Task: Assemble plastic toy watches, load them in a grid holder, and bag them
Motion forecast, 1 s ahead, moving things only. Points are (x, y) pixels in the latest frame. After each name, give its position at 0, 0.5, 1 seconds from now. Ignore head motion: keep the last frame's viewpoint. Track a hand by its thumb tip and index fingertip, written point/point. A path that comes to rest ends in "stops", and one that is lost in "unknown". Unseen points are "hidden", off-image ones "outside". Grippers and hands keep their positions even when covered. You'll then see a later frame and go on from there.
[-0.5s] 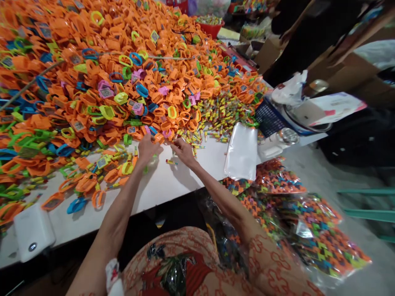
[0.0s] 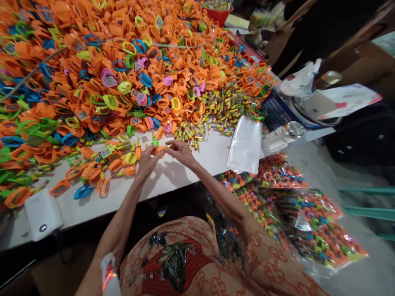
orange plastic toy watch: (159, 150) (159, 158) (163, 165)
left hand: (164, 150)/(160, 151) (165, 158)/(161, 159) (164, 165)/(164, 162)
right hand: (162, 148)/(164, 148) (163, 152)/(163, 158) (165, 161)/(170, 168)

